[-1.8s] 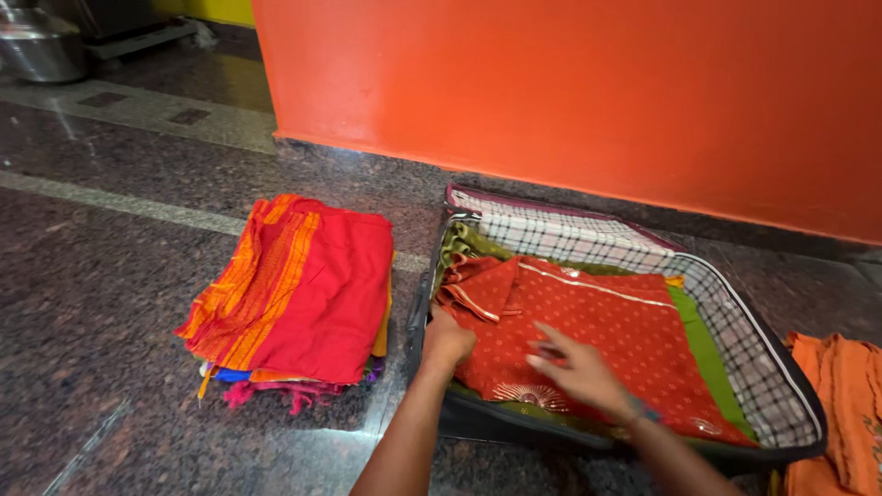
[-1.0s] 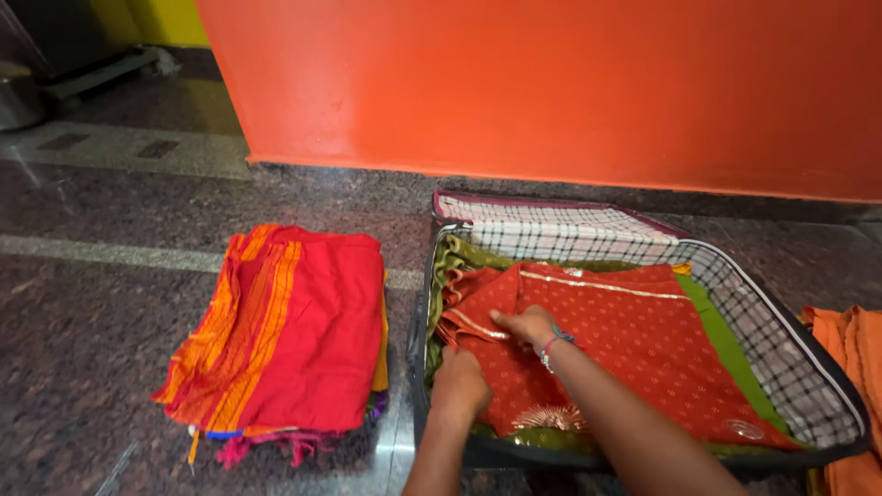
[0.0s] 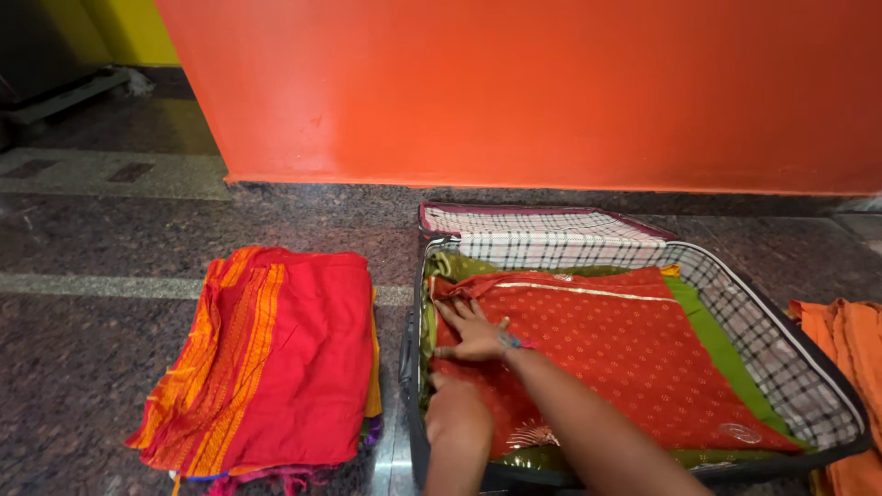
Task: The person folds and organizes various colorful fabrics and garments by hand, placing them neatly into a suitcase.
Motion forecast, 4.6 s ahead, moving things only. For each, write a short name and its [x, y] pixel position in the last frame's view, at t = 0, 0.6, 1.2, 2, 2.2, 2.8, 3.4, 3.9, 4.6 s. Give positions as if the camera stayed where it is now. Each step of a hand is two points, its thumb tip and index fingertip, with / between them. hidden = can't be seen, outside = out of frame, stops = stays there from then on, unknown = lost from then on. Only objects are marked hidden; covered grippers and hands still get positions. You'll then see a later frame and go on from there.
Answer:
red and olive green dotted fabric: [595, 358] [562, 358] [580, 363] [572, 368] [575, 360] [592, 361] [499, 333] [511, 353] [536, 346]
left hand: [469, 397]/[435, 382] [540, 416]/[507, 368] [548, 434]/[508, 382] [555, 428]/[519, 375] [572, 457]/[534, 390] [454, 336]/[457, 356] [439, 334]/[453, 340] [453, 372]/[429, 330] [495, 319]/[490, 309]
right hand: [435, 358]/[439, 303] [640, 389]/[658, 359] [717, 399]/[728, 382] [713, 407]/[699, 394] [713, 407]/[695, 393] [707, 351]/[709, 360] [430, 407]/[424, 381] [560, 386]/[575, 384] [549, 280]/[541, 276]

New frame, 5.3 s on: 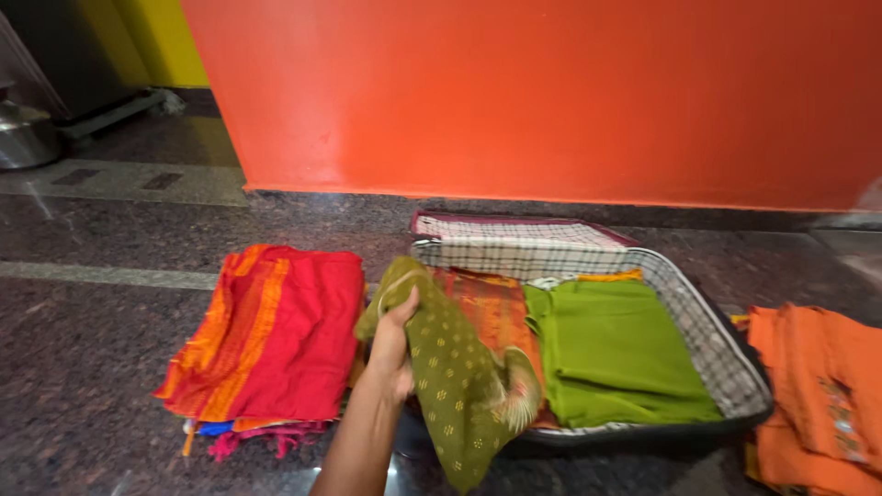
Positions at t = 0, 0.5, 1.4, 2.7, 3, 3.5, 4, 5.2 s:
red and olive green dotted fabric: [452, 372] [606, 374] [478, 340] [477, 348] [484, 349] [565, 366] [861, 263] outside
left hand: [415, 290]/[447, 298] [470, 304]/[507, 311] [455, 361]/[459, 365] [477, 386]/[436, 348] [462, 378]/[430, 342] [584, 389]/[565, 306] outside outside/[875, 390]
right hand: [472, 448]/[470, 385] [755, 391]/[759, 373] [541, 318]/[528, 334] [521, 376]/[519, 382] [539, 372]/[535, 376] [570, 370]/[552, 354] [864, 280]/[857, 243] outside

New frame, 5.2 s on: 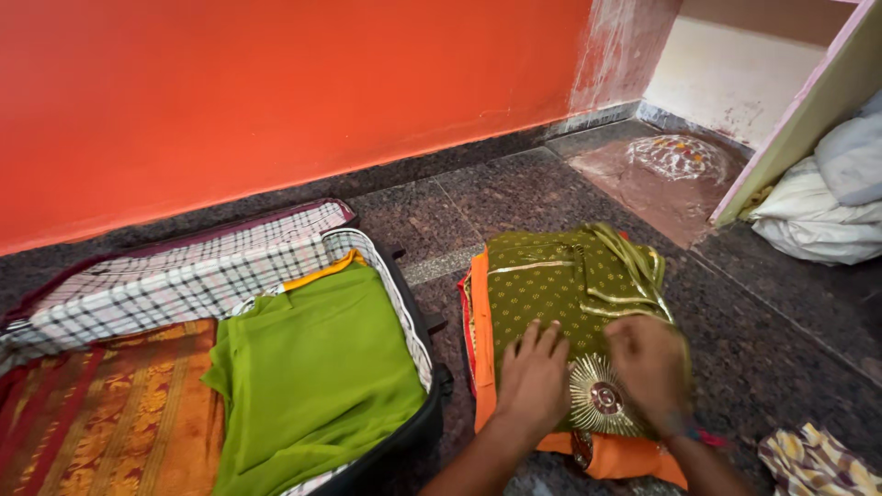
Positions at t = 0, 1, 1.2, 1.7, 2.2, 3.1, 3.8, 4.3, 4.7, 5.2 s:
red and olive green dotted fabric: [579, 310] [589, 313] [578, 313] [525, 333] stops
left hand: [569, 373]/[556, 329] [589, 396]/[600, 348] [588, 389]/[575, 329] [443, 457]/[445, 380] outside outside outside outside outside outside
right hand: [616, 334]/[628, 331] [593, 359]/[599, 319] [586, 357]/[597, 322] [589, 361]/[582, 328] [512, 345]/[536, 323] outside/[254, 462] outside/[249, 476] outside/[224, 480] outside [162, 495]/[179, 468]

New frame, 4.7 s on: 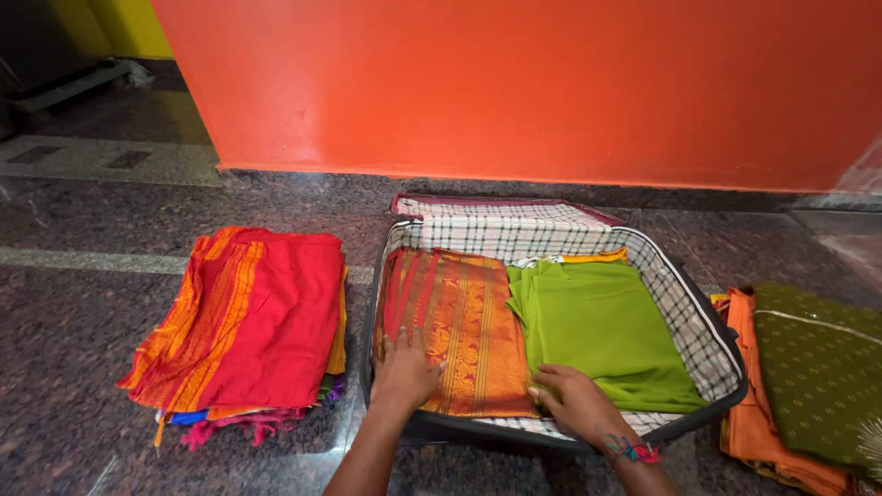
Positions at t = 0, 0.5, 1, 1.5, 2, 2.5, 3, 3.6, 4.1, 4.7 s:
dark green saree with orange brocade: [458, 328] [458, 328] [452, 324] [453, 325] [453, 323] [516, 284] [666, 222] [615, 305] [604, 318] [597, 320]
left hand: [444, 366]/[410, 322] [447, 379]/[417, 336] [449, 384]/[419, 341] [450, 385]/[420, 341] [449, 382]/[417, 340] [434, 329]/[408, 323] [435, 332]/[407, 330] [442, 349]/[406, 333] [446, 361]/[414, 335] [447, 364]/[429, 340]
right hand: [532, 390]/[533, 375] [514, 361]/[516, 350] [498, 350]/[527, 348] [499, 354]/[515, 354] [503, 360]/[505, 335] [569, 254]/[558, 244] [682, 273]/[678, 241] [579, 349]/[567, 317] [560, 393]/[559, 345] [547, 404]/[539, 379]

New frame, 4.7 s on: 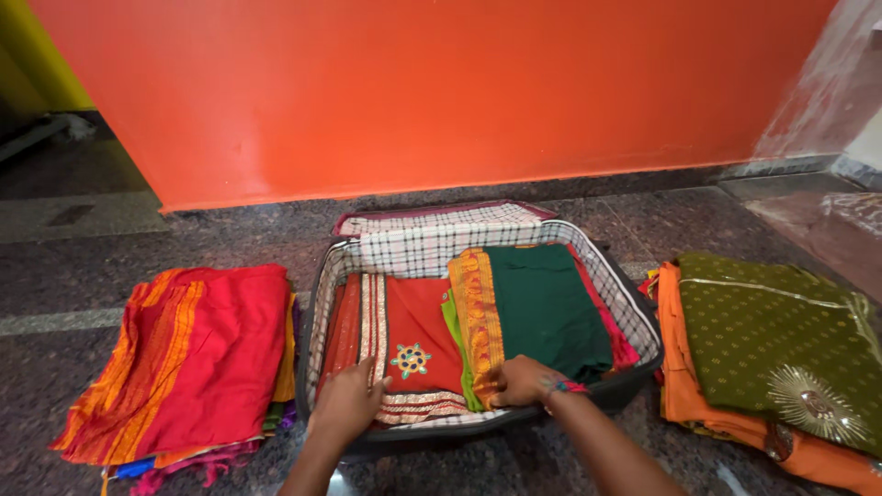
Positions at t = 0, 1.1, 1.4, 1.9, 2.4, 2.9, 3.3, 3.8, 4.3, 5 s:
dark green saree with orange brocade: [531, 314] [527, 312] [522, 306] [512, 308] [491, 307] [470, 319] [471, 326] [465, 319] [455, 324] [465, 332]
left hand: [388, 380]/[370, 358] [601, 372]/[574, 352] [616, 350]/[573, 353] [567, 348]/[556, 340] [377, 323]/[370, 286] [359, 367]/[344, 341] [353, 397]/[353, 365] [353, 351]/[355, 347] [336, 377]/[325, 340] [409, 308]/[384, 286]
right hand: [493, 404]/[487, 380] [641, 355]/[633, 342] [644, 352]/[637, 340] [647, 351]/[640, 344] [638, 349]/[631, 344] [640, 349]/[629, 345] [644, 356]/[633, 348] [433, 394]/[451, 334] [478, 383]/[499, 360] [451, 298]/[454, 269]

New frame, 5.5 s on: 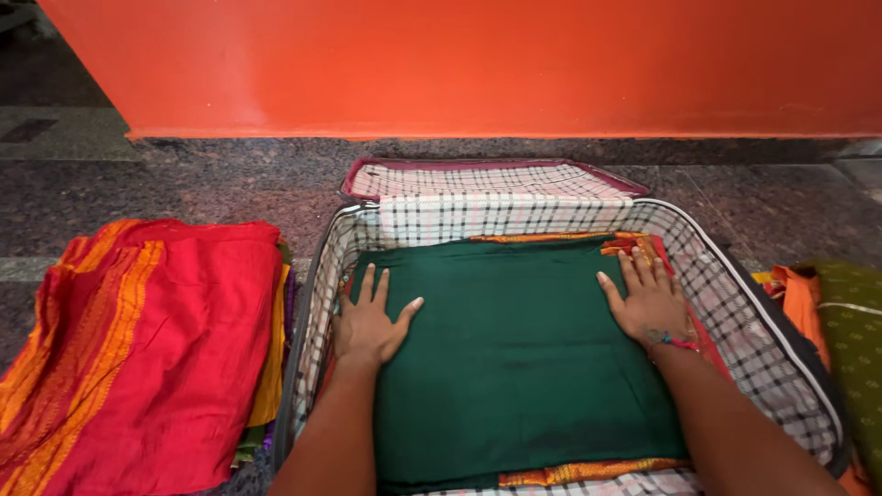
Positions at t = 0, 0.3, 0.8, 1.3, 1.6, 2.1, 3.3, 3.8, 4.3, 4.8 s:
left hand: [420, 301]/[382, 266] [416, 307]/[385, 266] [431, 307]/[405, 273] [433, 316]/[419, 276] [433, 311]/[410, 275] [433, 311]/[404, 273] outside/[390, 409] outside/[390, 409] [409, 485]/[405, 408] outside/[408, 421]
right hand: [602, 280]/[626, 249] [462, 332]/[459, 292] [554, 280]/[580, 250] [439, 335]/[439, 291] [569, 279]/[589, 254] [463, 351]/[472, 295] [544, 456]/[555, 382] [600, 443]/[616, 367] [610, 418]/[623, 359] [667, 425]/[662, 389]

